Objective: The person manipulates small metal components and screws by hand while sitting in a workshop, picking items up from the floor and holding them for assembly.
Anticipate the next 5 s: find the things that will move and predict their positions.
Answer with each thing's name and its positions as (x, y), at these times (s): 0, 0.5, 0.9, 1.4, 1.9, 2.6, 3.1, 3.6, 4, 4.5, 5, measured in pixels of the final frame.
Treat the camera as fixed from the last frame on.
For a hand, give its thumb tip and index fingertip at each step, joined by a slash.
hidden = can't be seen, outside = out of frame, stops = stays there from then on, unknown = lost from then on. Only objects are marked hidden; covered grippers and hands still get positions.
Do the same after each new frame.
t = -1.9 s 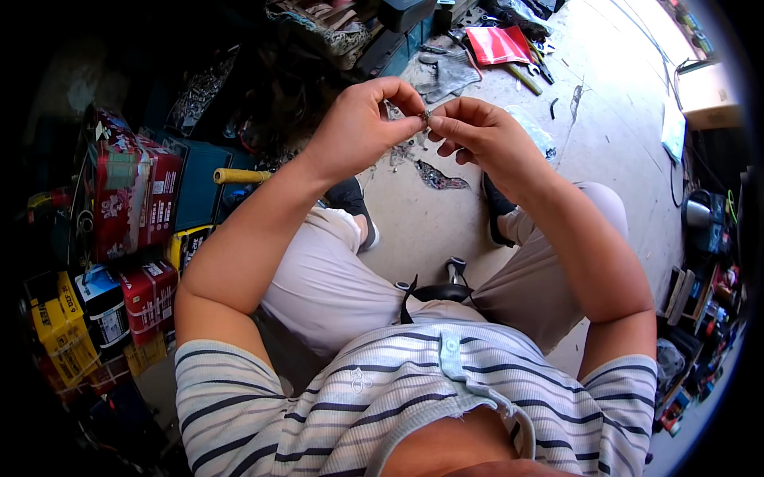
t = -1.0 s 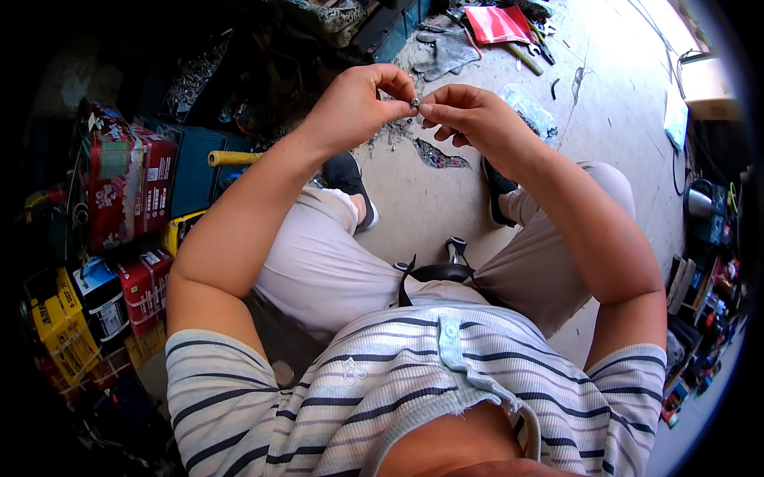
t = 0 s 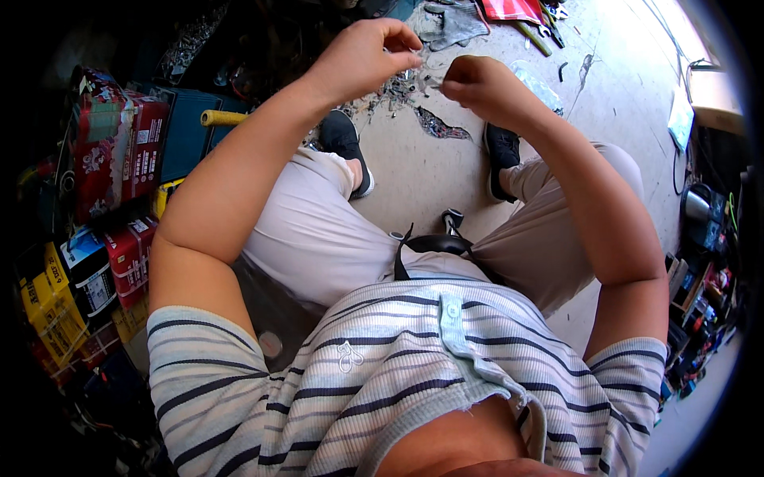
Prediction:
left hand: (417, 61)/(414, 50) (414, 54)/(411, 58) (409, 66)/(412, 66) (458, 57)/(458, 69) (458, 58)/(452, 59) (447, 74)/(446, 73) outside (340, 70)/(346, 68) (347, 126)/(348, 122) (335, 129)/(335, 127) (342, 125)/(340, 123)
right hand: (440, 89)/(449, 88) (451, 75)/(456, 70) (450, 87)/(458, 83) (447, 73)/(458, 73) (478, 67)/(487, 62) (582, 64)/(585, 54) (528, 74)/(531, 74) (508, 162)/(511, 162) (452, 165)/(455, 164) (359, 129)/(372, 137) (363, 127)/(374, 137)

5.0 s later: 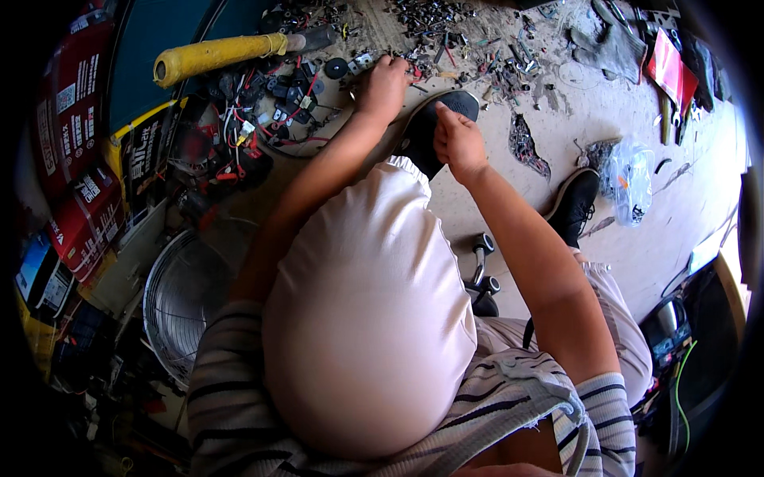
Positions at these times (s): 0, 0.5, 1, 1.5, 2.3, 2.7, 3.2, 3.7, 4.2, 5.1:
handful of small metal screws: hidden hidden (424, 100) (420, 102) (433, 121) stops
left hand: (405, 76)/(402, 71) (414, 87)/(414, 82) (419, 104)/(420, 98) (413, 105)/(414, 99) (401, 84)/(400, 80) (406, 76)/(407, 71) (418, 107)/(416, 99) (384, 86)/(379, 77) (381, 101)/(379, 96) (420, 108)/(417, 101)
right hand: (441, 105)/(450, 129) (439, 104)/(424, 97) (435, 105)/(421, 100) (431, 105)/(419, 103) (439, 98)/(424, 111) (443, 97)/(425, 111) (443, 99)/(421, 105) (442, 98)/(427, 111) (443, 99)/(429, 110) (441, 97)/(425, 106)

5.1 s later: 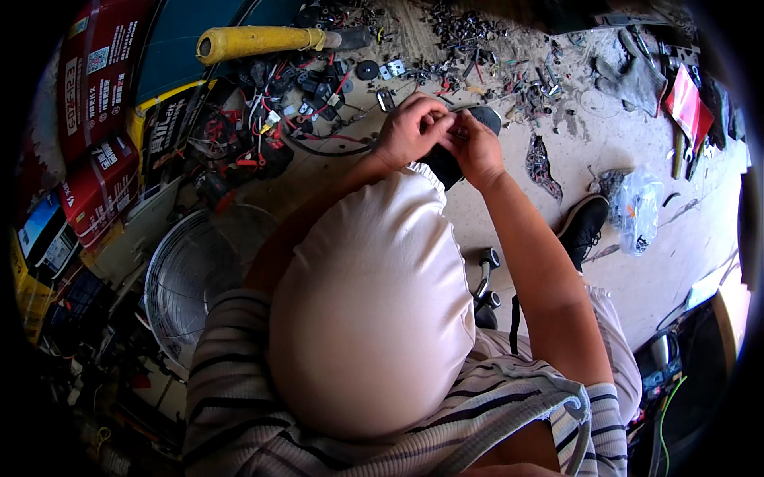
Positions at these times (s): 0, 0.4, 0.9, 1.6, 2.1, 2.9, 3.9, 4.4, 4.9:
left hand: (446, 119)/(443, 112) (411, 80)/(410, 75) (414, 79)/(409, 77) (411, 76)/(408, 70) (437, 109)/(430, 103) (425, 98)/(422, 96) (407, 101)/(404, 93) (424, 109)/(422, 98) (381, 103)/(376, 95)

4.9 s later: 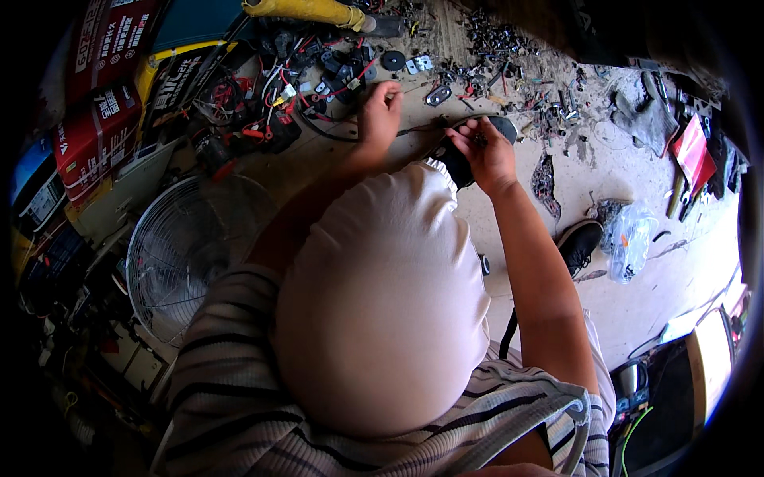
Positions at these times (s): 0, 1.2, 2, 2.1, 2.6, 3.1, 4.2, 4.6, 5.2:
left hand: (401, 95)/(398, 87) (439, 97)/(437, 89) (451, 96)/(450, 89) (458, 119)/(459, 111) (429, 90)/(428, 86) (447, 78)/(443, 72) (456, 109)/(459, 105) (439, 86)/(438, 80) (462, 109)/(462, 103)

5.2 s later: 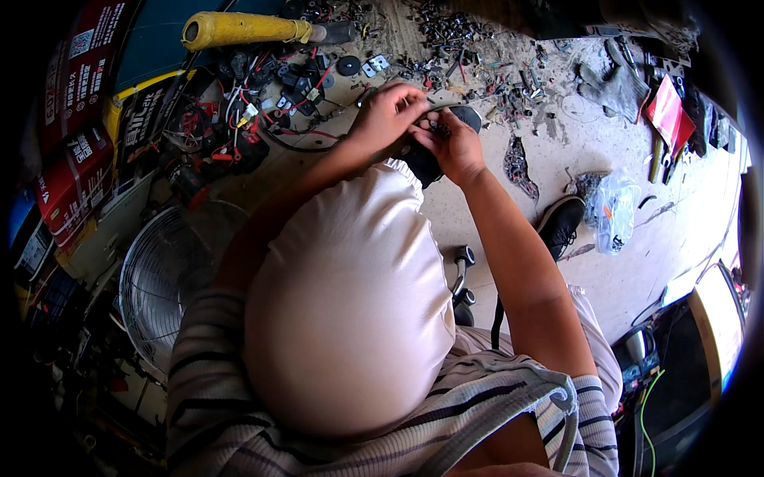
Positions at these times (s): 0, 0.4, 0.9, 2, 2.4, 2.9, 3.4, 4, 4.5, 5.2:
left hand: (422, 104)/(421, 98) (413, 78)/(412, 72) (415, 92)/(411, 83) (423, 74)/(426, 67) (414, 73)/(412, 66) (406, 69)/(411, 69) (428, 110)/(433, 108) (423, 76)/(426, 68) (417, 75)/(424, 73) (417, 82)/(425, 80)

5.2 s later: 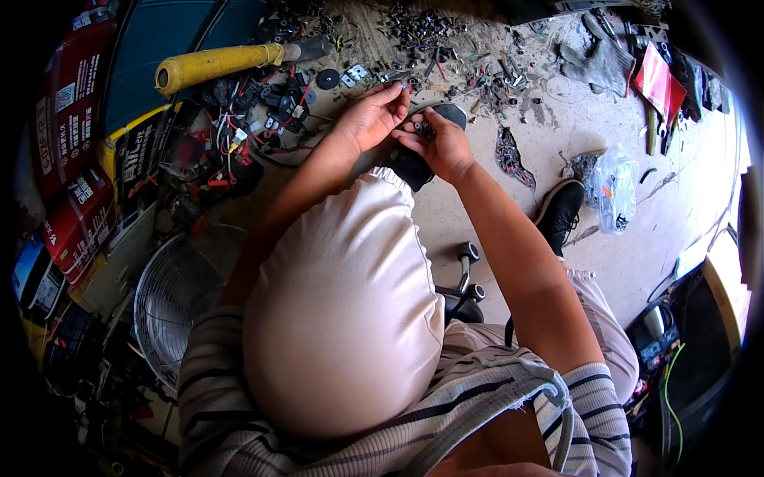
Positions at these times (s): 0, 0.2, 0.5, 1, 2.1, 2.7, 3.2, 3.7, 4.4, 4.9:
left hand: (396, 86)/(404, 83) (397, 94)/(406, 90) (408, 115)/(414, 108) (396, 67)/(396, 62) (385, 75)/(382, 72) (392, 78)/(389, 70) (393, 85)/(391, 74) (416, 131)/(415, 116) (409, 82)/(414, 79) (415, 89)/(417, 83)

